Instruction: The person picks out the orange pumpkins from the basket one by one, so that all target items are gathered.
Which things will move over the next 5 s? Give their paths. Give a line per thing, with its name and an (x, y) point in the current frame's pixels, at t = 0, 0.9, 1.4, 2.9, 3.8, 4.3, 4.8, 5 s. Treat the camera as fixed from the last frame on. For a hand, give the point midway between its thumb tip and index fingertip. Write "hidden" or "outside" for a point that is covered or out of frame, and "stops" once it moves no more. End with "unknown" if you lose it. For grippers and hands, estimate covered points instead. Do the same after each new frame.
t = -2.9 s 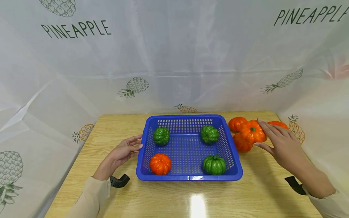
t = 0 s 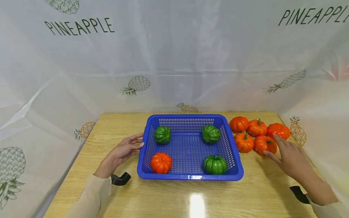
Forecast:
orange pumpkin: (161, 163) (161, 163) (161, 163) (166, 160) (186, 142) (211, 135) (240, 134) (251, 135)
right hand: (272, 145) (199, 141) (175, 152) (164, 164) (188, 143) (215, 135) (248, 134) (258, 136)

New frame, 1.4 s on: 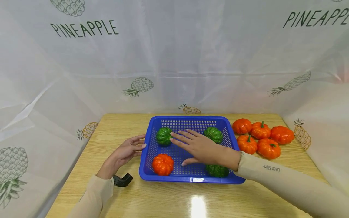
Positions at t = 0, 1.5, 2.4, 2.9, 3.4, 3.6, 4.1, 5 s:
orange pumpkin: (163, 165) (168, 162) (188, 144) (213, 137) (243, 136) (254, 137) (275, 140) (295, 146)
right hand: (177, 154) (166, 165) (191, 144) (218, 137) (251, 137) (262, 139) (286, 140) (307, 146)

